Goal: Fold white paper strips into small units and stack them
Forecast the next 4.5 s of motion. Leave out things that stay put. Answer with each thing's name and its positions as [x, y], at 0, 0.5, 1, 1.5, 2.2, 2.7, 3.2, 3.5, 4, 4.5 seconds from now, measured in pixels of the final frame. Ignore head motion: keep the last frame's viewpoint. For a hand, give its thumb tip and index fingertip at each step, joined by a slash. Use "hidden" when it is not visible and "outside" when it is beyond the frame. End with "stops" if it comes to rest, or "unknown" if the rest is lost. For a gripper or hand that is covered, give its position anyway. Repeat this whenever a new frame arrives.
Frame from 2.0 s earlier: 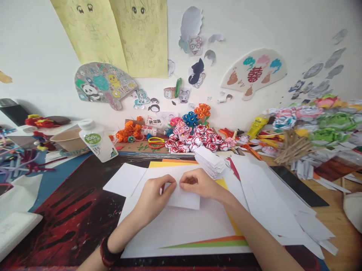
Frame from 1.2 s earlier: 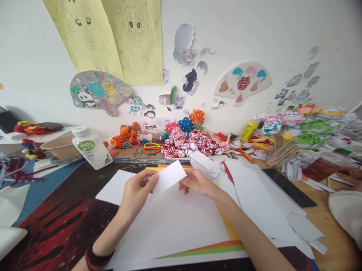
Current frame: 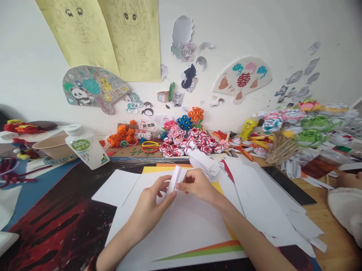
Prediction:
white paper piece: [175, 181] [172, 185] [170, 204] [168, 212] [172, 216] [170, 195] [169, 186] [166, 183] [169, 176] [166, 177]
left hand: [174, 191]/[174, 177] [164, 181]/[168, 177] [171, 188]/[170, 190] [171, 187]/[169, 191] [170, 188]/[171, 193] [169, 183]/[169, 184] unknown
right hand: [175, 188]/[179, 188] [179, 178]/[177, 179] [175, 187]/[178, 193] [174, 189]/[174, 195] [174, 190]/[176, 199] [178, 179]/[176, 182] [180, 176]/[180, 181] [178, 179]/[176, 180] [181, 174]/[180, 178] [180, 174]/[182, 186]

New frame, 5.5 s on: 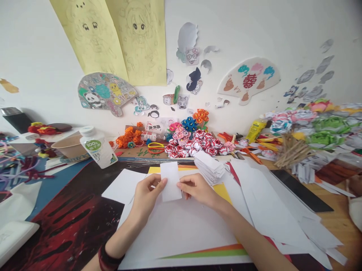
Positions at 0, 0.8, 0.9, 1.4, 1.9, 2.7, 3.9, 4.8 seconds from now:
white paper piece: [171, 181] [189, 163] [201, 157] [206, 161] [203, 160] [207, 162] stops
white paper piece: [123, 186] [123, 186] [123, 186] [123, 186] [118, 186] [173, 183] [172, 192] [173, 195]
left hand: [168, 179]/[168, 183] [164, 178]/[165, 178] [158, 177]/[160, 174] [142, 181]/[139, 185] [137, 183]/[142, 186] [158, 172]/[163, 169] [174, 183]/[173, 187] [173, 182]/[173, 184]
right hand: [176, 184]/[185, 194] [197, 165]/[194, 166] [211, 157]/[206, 156] [218, 157]/[212, 154] [206, 163]/[207, 156] [180, 178]/[179, 181] [177, 185]/[180, 194] [177, 187]/[183, 197]

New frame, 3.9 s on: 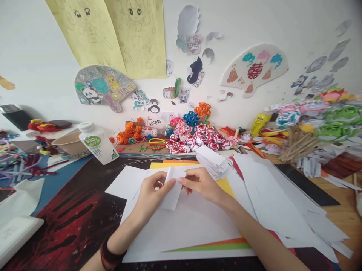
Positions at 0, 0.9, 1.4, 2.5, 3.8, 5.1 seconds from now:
white paper piece: [174, 188] [174, 192] [172, 199] [175, 194] [178, 178] [177, 201]
left hand: [176, 178]/[175, 183] [175, 178]/[175, 180] [170, 174]/[169, 182] [173, 179]/[172, 190] [167, 176]/[169, 182] [176, 183]/[175, 192]
right hand: [179, 180]/[183, 189] [179, 183]/[185, 192] [178, 190]/[184, 197] [182, 181]/[189, 190] [187, 170]/[189, 178] [179, 182]/[192, 187]

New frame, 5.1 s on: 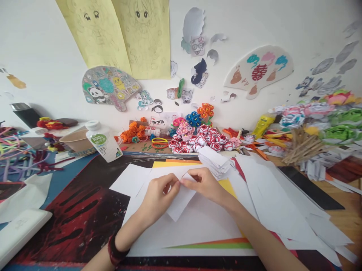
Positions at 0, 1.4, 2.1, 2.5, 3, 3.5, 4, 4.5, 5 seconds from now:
white paper piece: [181, 197] [188, 177] [188, 202] [178, 184] [176, 172] [183, 187] [182, 200] [185, 191] [186, 173]
left hand: [179, 182]/[178, 190] [170, 175]/[171, 181] [180, 185]/[182, 193] [167, 174]/[168, 181] [175, 175]/[179, 173] [176, 180]/[177, 178] [177, 186]/[176, 194] [173, 187]/[172, 194] [167, 176]/[168, 181]
right hand: [182, 180]/[195, 186] [199, 162]/[198, 167] [186, 189]/[185, 193] [197, 181]/[197, 186] [182, 179]/[177, 165] [183, 182]/[173, 179] [181, 182]/[181, 188] [189, 174]/[188, 180] [199, 160]/[199, 168]

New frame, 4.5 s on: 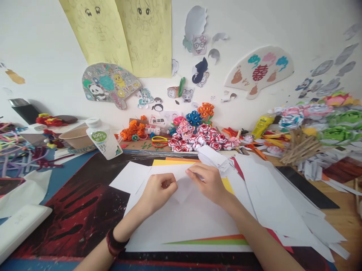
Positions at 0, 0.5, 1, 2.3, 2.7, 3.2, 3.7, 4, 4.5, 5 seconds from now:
white paper piece: [184, 188] [186, 171] [182, 189] [177, 173] [179, 179] [175, 181] [185, 172] [181, 190] [177, 178] [181, 185]
left hand: [173, 185]/[172, 191] [167, 173]/[168, 179] [174, 178]/[176, 182] [173, 174]/[172, 162] [172, 173]/[174, 174] [166, 169]/[168, 162] [175, 176]/[179, 171] [179, 180]/[178, 174] [178, 180]/[179, 179] [176, 176]/[175, 180]
right hand: [189, 172]/[188, 178] [199, 158]/[198, 166] [184, 181]/[183, 185] [188, 170]/[191, 179] [189, 176]/[193, 181] [185, 180]/[180, 181] [183, 177]/[188, 174] [185, 175]/[191, 171] [183, 178]/[182, 174] [187, 172]/[186, 174]

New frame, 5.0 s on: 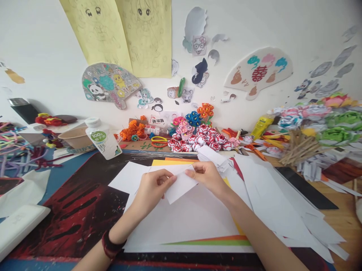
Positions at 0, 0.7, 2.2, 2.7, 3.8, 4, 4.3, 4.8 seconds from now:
white paper piece: [181, 185] [181, 186] [186, 180] [182, 179] [168, 173] [174, 170] [180, 176] [179, 179]
left hand: [176, 176]/[174, 181] [172, 174]/[176, 175] [167, 184]/[165, 191] [173, 175]/[173, 183] [160, 167]/[160, 172] [163, 166]/[164, 171] [172, 173]/[172, 161] [171, 170]/[174, 174]
right hand: [186, 172]/[186, 175] [183, 177]/[188, 182] [198, 163]/[197, 168] [188, 170]/[186, 172] [196, 173]/[197, 176] [191, 168]/[189, 173] [189, 170]/[195, 178] [190, 168]/[194, 175]

